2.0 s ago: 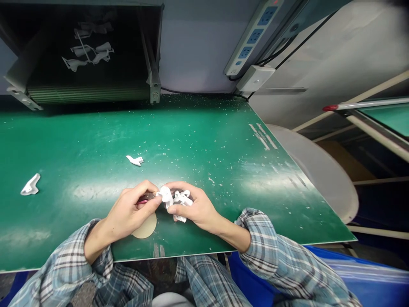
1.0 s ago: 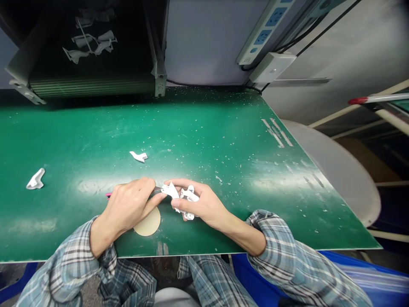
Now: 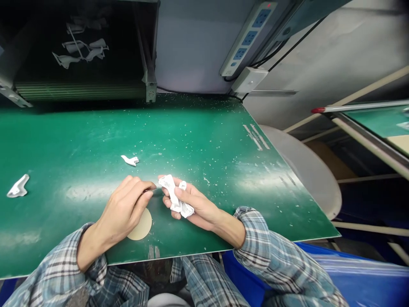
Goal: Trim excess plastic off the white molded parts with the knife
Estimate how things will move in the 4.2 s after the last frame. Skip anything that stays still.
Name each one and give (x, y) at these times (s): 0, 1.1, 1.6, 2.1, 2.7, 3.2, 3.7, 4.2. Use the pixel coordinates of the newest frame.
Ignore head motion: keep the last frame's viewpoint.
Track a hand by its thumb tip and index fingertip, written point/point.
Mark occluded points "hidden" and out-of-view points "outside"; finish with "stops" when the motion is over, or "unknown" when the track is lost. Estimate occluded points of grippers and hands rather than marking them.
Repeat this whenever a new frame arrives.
pink craft knife: (148, 187) (134, 197) (128, 194) (141, 202) (129, 199) (145, 187) (145, 192) (130, 201)
bunch of white molded parts: (176, 196) (174, 195) (173, 198) (172, 197) (165, 209) (171, 201) stops
left hand: (148, 192)/(154, 191) (154, 197)/(154, 191) (146, 190)/(144, 184) (157, 201)/(156, 191) (147, 190)/(150, 193) (143, 187)/(144, 200) (161, 207)/(149, 195) (162, 209)/(148, 203)
right hand: (173, 189)/(158, 180) (166, 191)/(158, 177) (165, 193)/(158, 182) (164, 195)/(162, 179) (160, 202)/(151, 202) (165, 194)/(155, 191) stops

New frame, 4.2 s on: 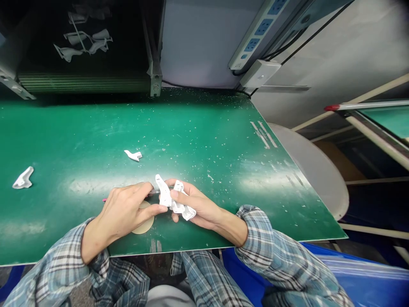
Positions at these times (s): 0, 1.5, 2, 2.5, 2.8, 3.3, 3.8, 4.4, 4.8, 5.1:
pink craft knife: (133, 195) hidden hidden hidden (124, 183) (149, 183) (148, 194) (150, 194) (137, 192) (141, 183)
bunch of white molded parts: (174, 197) (229, 217) outside hidden hidden hidden hidden hidden hidden hidden
white molded part: (133, 155) hidden hidden hidden (149, 178) (164, 182) (161, 189) (161, 191) (155, 187) (158, 183)
right hand: (169, 192)/(159, 188) (228, 207)/(205, 196) outside (372, 273)/(344, 269) (165, 202)/(160, 176) (163, 182)/(156, 175) (163, 187)/(155, 182) (163, 190)/(154, 183) (155, 197)/(149, 181) (157, 188)/(155, 181)

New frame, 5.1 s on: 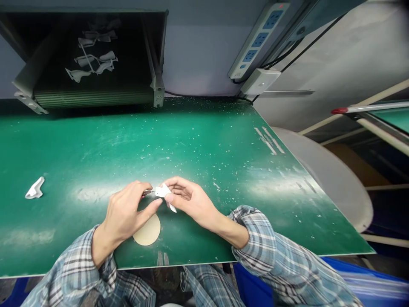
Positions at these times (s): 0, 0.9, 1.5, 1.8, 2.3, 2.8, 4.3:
pink craft knife: (146, 193) (131, 200) (139, 195) (140, 197) (134, 195) (139, 198) (134, 197)
left hand: (155, 197)/(150, 192) (157, 197)/(143, 205) (156, 196)/(157, 191) (156, 196)/(158, 192) (155, 193)/(152, 190) (149, 191)/(146, 189) (164, 207)/(149, 195)
right hand: (163, 199)/(160, 191) (162, 198)/(163, 192) (171, 181)/(159, 180) (170, 182)/(159, 182) (169, 183)/(158, 186) (164, 191)/(156, 186) (165, 193)/(157, 188)

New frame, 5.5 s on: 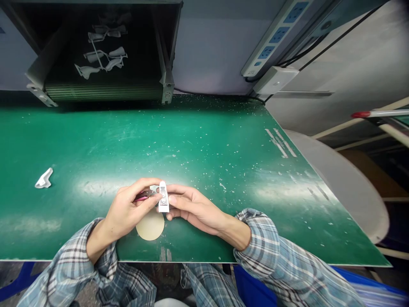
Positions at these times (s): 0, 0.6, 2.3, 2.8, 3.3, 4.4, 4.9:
pink craft knife: (144, 197) (143, 196) hidden hidden (122, 180) (129, 180) (118, 179)
white molded part: (163, 197) (164, 196) outside hidden hidden hidden hidden
white plastic runner with molded parts: (100, 68) (100, 68) (100, 68) (100, 68) (100, 68) (98, 82) (112, 109)
white plastic runner with molded parts: (105, 55) (105, 55) (105, 55) (105, 55) (105, 55) (95, 69) (108, 94)
right hand: (168, 200)/(157, 192) (168, 198)/(155, 193) outside unknown

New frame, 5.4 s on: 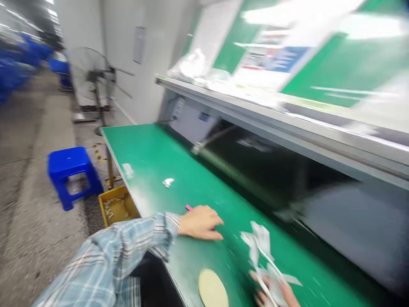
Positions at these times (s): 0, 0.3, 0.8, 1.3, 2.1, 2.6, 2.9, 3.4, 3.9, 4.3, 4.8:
white plastic runner with molded parts: (263, 232) (280, 286) (271, 280) (261, 274) (260, 276) stops
white plastic runner with molded parts: (274, 225) (295, 278) (301, 290) (271, 286) (266, 288) (265, 288) (261, 289) stops
left hand: (226, 242)/(224, 231) (260, 244)/(263, 237) (267, 252)/(258, 248) (264, 249)/(255, 247) (264, 251)/(259, 249) (265, 252)/(260, 250) (266, 253)/(261, 249) (268, 254)/(263, 250) (268, 255)/(262, 251) stops

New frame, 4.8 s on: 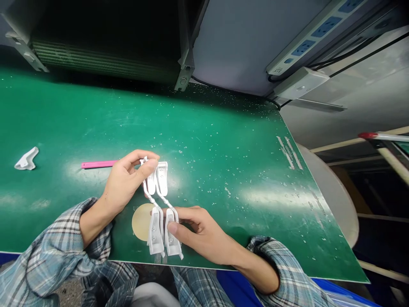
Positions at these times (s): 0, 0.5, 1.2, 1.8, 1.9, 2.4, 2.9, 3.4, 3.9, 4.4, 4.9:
white plastic runner with molded parts: (153, 201) (151, 195) (167, 193) (164, 189) (163, 189) (165, 188) (157, 190) (124, 189) (128, 190) (128, 193) (119, 208)
white plastic runner with molded parts: (166, 202) (186, 166) (184, 164) (184, 164) (184, 164) (184, 164) (184, 164) (183, 165) (166, 175) (158, 189) (154, 198)
white molded part: hidden hidden hidden hidden hidden (155, 164) (153, 167) (149, 171) stops
white molded part: hidden hidden hidden hidden hidden (167, 208) (165, 188) (171, 179) (171, 179) (171, 179) hidden
left hand: (158, 160)/(158, 159) (144, 151)/(148, 155) (151, 166)/(152, 150) (162, 170)/(159, 151) (162, 171)/(160, 152) (157, 174)/(158, 155) (159, 189)/(173, 188) (139, 152)/(148, 154) (156, 166)/(152, 154) (159, 179)/(157, 163) (149, 189)/(155, 173)
right hand: (165, 223)/(153, 231) (188, 176)/(186, 172) (192, 196)/(168, 217) (175, 198)/(148, 199) (175, 198)/(148, 198) (172, 206)/(148, 199) (167, 188)/(159, 195) (184, 171)/(190, 169) (172, 191)/(177, 188) (159, 208)/(150, 206) (150, 221)/(137, 217)

